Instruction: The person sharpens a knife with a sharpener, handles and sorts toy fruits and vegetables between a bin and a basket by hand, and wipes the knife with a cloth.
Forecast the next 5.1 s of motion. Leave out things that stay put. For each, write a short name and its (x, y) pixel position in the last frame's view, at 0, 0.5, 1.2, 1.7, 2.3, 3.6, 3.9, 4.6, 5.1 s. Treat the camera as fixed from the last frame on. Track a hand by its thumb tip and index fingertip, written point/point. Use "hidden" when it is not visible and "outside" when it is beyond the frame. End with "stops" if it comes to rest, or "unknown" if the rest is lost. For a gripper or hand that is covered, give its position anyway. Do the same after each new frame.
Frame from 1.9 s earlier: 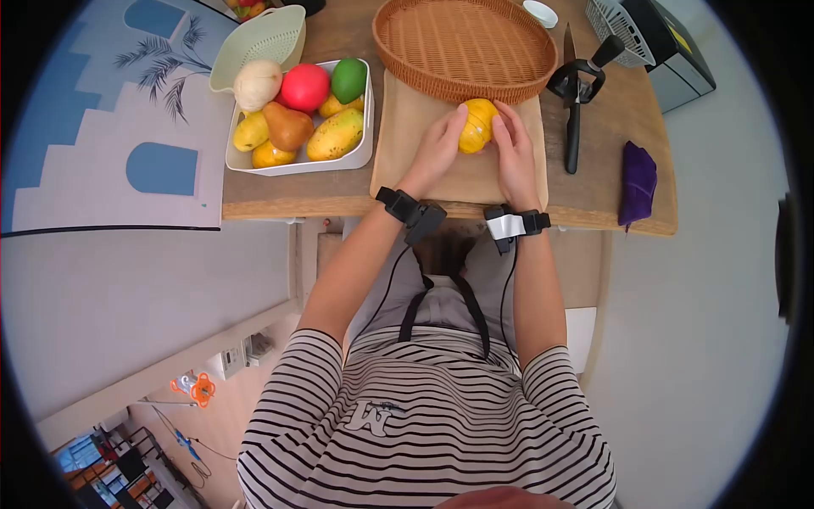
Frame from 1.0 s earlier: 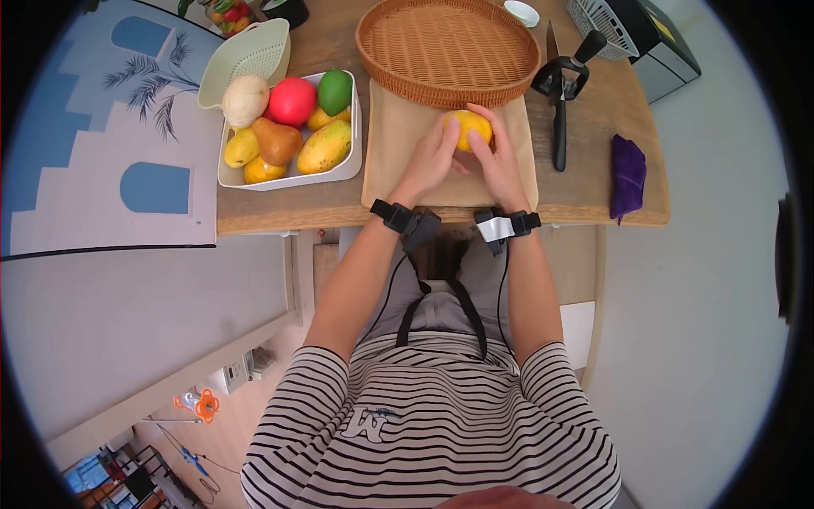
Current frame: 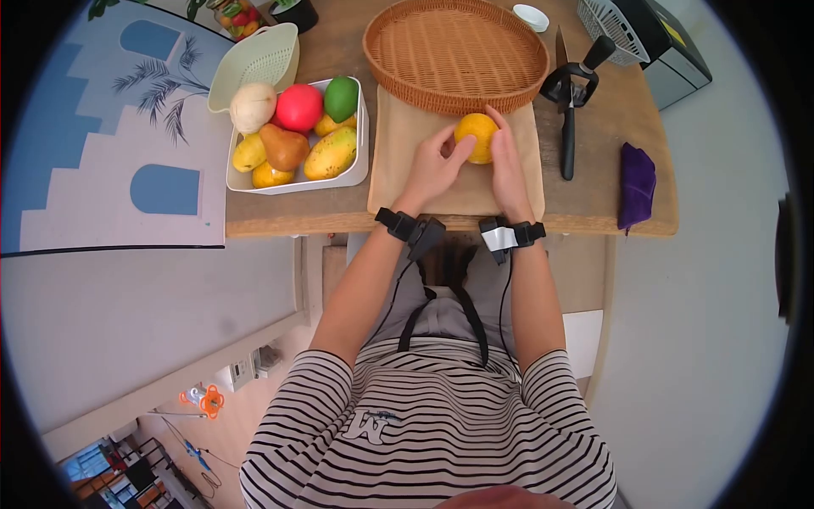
small glossy yellow toy mango: (476, 137) (466, 143) (477, 140) (460, 55) (436, 52) stops
cream-colored toy potato: (252, 107) (252, 107) (252, 107) (252, 107) hidden (472, 148) (474, 156) (474, 154) (472, 148)
left hand: (473, 149)/(466, 135) (454, 125)/(452, 112) (480, 154)/(477, 132) (477, 78)/(443, 35) (314, 59)/(282, 35) (473, 145)/(472, 123) (474, 144)/(475, 132) (460, 135)/(465, 129) (452, 132)/(465, 131)
right hand: (501, 129)/(487, 118) (473, 140)/(470, 117) (490, 134)/(477, 123) (487, 129)/(476, 130) (484, 133)/(479, 132) (489, 134)/(480, 119) (492, 135)/(479, 123) (476, 143)/(467, 122) (471, 143)/(464, 124)

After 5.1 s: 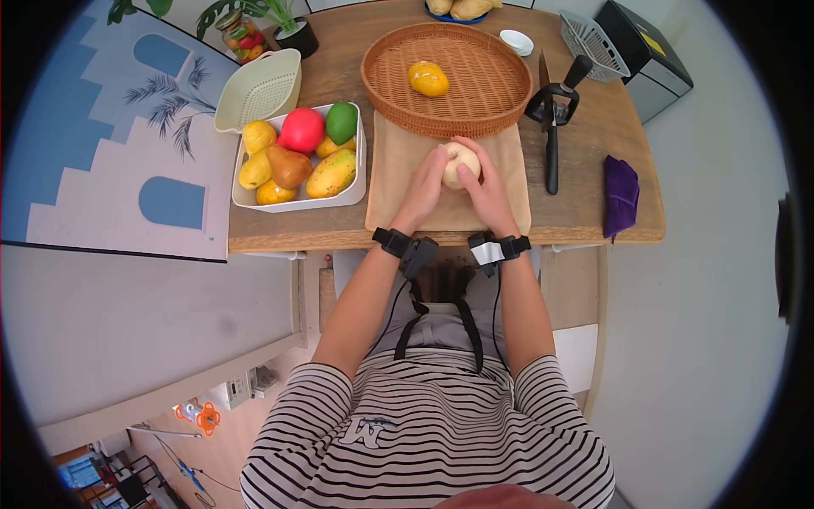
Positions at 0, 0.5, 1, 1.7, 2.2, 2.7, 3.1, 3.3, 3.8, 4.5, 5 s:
cream-colored toy potato: (459, 164) (458, 166) (455, 165) (479, 92) (441, 33) stops
green toy lime: (341, 122) (341, 122) (341, 122) (341, 122) (341, 122) (341, 122) (346, 110) (368, 97) (460, 159) stops
left hand: (443, 153)/(455, 153) (442, 151)/(455, 151) (444, 152)/(451, 146) (497, 108)/(468, 63) (377, 89)/(361, 65) (362, 118)/(332, 112) (356, 115)/(330, 108) (384, 104)/(354, 92) (442, 141)/(456, 148) (458, 150)/(466, 149) (445, 144)/(463, 150)
right hand: (460, 163)/(453, 146) (457, 164)/(461, 140) (452, 170)/(459, 140) (498, 147)/(467, 143) (490, 147)/(465, 146) (486, 149)/(465, 150) (485, 148)/(464, 150) (485, 149)/(465, 150) (455, 167)/(461, 141) (466, 160)/(469, 142) (461, 162)/(463, 140)

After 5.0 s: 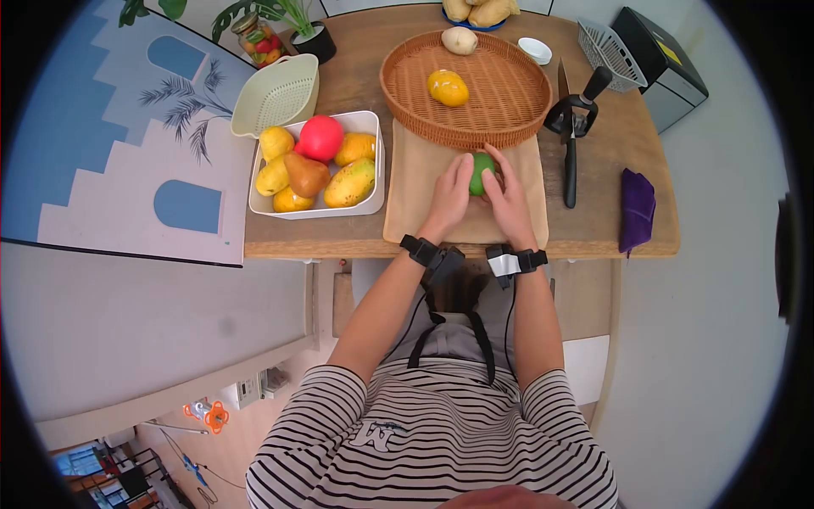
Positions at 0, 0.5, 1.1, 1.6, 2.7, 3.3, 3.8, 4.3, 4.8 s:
green toy lime: (481, 173) (478, 173) (483, 181) (479, 186) (489, 131) (497, 74) stops
red toy apple: (320, 136) (320, 136) (320, 136) (320, 136) (320, 136) (320, 136) (309, 145) (382, 120) (485, 180)
left hand: (465, 156)/(482, 162) (463, 155)/(481, 162) (460, 155)/(481, 168) (456, 154)/(481, 166) (500, 121)/(473, 97) (468, 144)/(459, 135) (376, 116)/(357, 97) (408, 133)/(369, 89) (472, 157)/(487, 165)
right hand: (481, 175)/(483, 152) (478, 174)/(478, 151) (471, 189)/(474, 155) (462, 204)/(470, 154) (504, 162)/(476, 157) (501, 162)/(478, 161) (505, 160)/(480, 161) (501, 162)/(480, 162) (496, 164)/(489, 151)

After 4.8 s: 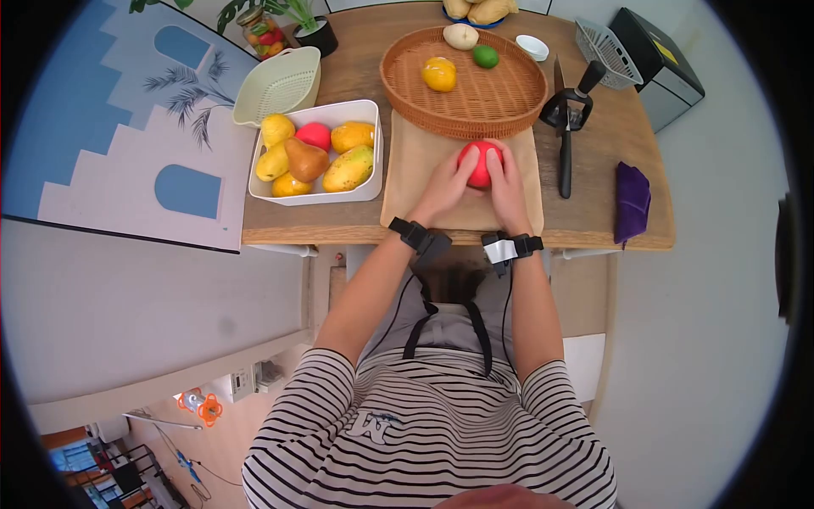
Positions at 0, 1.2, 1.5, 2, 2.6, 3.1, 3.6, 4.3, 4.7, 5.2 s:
red toy apple: (481, 164) (477, 168) (476, 169) (478, 165) (474, 164) (479, 163) (476, 166) (482, 93) (517, 59) (517, 59)
left hand: (468, 144)/(483, 153) (462, 149)/(470, 150) (474, 158)/(474, 153) (461, 149)/(471, 149) (452, 142)/(475, 150) (462, 146)/(476, 150) (456, 145)/(472, 151) (493, 90)/(472, 69) (471, 94)/(445, 73) (515, 257)/(513, 238)
right hand: (492, 152)/(485, 140) (483, 157)/(473, 143) (492, 153)/(484, 139) (479, 160)/(479, 138) (475, 163)/(478, 140) (479, 158)/(480, 144) (477, 161)/(476, 140) (526, 150)/(488, 139) (518, 149)/(482, 145) (550, 134)/(524, 131)

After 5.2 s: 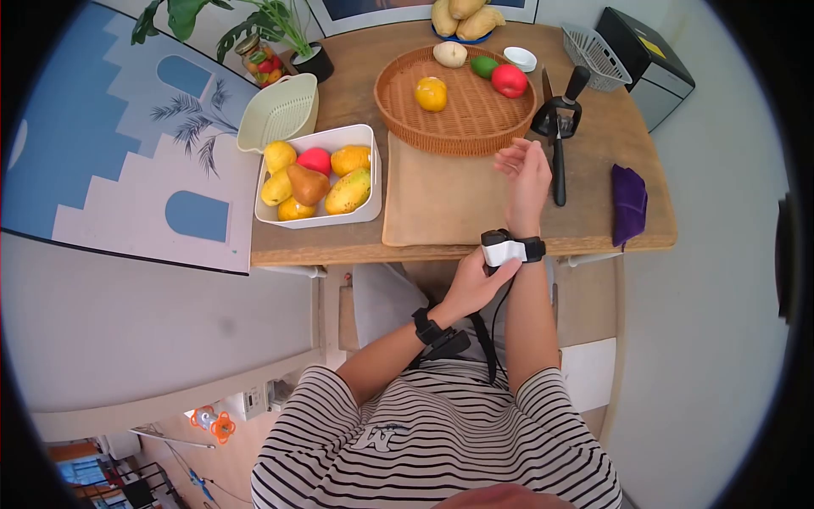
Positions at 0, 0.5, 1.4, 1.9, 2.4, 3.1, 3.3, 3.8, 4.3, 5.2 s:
brown toy pear: (308, 185) (308, 185) (308, 185) (316, 183) (480, 179) (471, 176) (470, 174) stops
left hand: (512, 268)/(510, 248) (496, 250)/(504, 243) (455, 172)/(455, 172) (328, 196)/(316, 164) (478, 171)/(474, 170) (457, 159)/(462, 161) (472, 165)/(470, 163) (473, 166)/(475, 159) (459, 158)/(468, 158) (463, 161)/(472, 162)
right hand: (538, 144)/(513, 144) (517, 149)/(506, 151) (489, 165)/(480, 171) (491, 161)/(480, 172) (497, 161)/(484, 166) (478, 167)/(470, 155) (482, 164)/(481, 153) (485, 166)/(481, 152) (471, 171)/(475, 149) (480, 166)/(476, 152)

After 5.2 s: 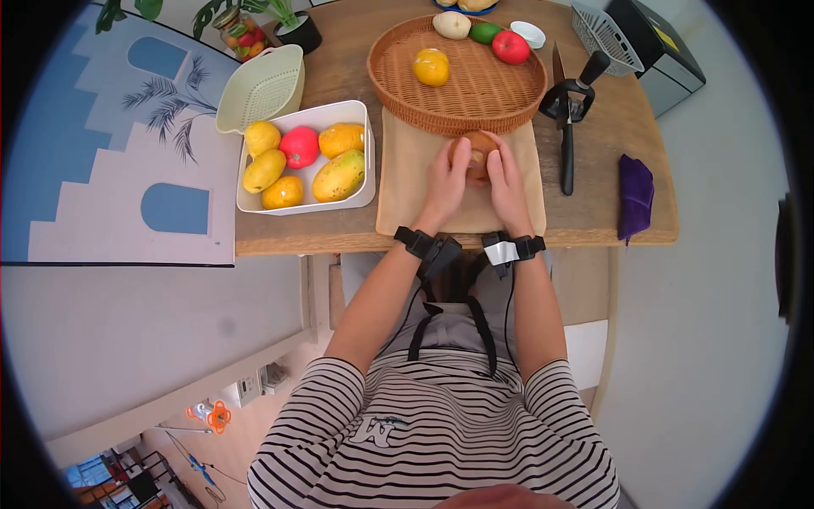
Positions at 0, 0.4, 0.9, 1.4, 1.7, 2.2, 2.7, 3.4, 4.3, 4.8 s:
brown toy pear: (474, 155) (482, 157) (477, 163) (478, 163) (482, 163) (480, 121) (480, 46) stops
yellow-green speckled toy papaya: (338, 176) (338, 176) (338, 176) (338, 176) (338, 176) (338, 176) (338, 176) (456, 151) (477, 155) (472, 163)
left hand: (468, 145)/(476, 145) (458, 140)/(480, 155) (444, 137)/(475, 160) (442, 137)/(473, 158) (458, 142)/(477, 158) (472, 104)/(460, 107) (351, 150)/(336, 127) (466, 155)/(435, 109) (469, 158)/(454, 133) (457, 154)/(460, 141)
right hand: (488, 152)/(482, 135) (495, 151)/(484, 136) (482, 161)/(482, 133) (479, 161)/(481, 131) (484, 158)/(484, 131) (517, 148)/(488, 134) (499, 147)/(478, 140) (499, 146)/(481, 136) (495, 149)/(499, 132) (478, 160)/(482, 137)

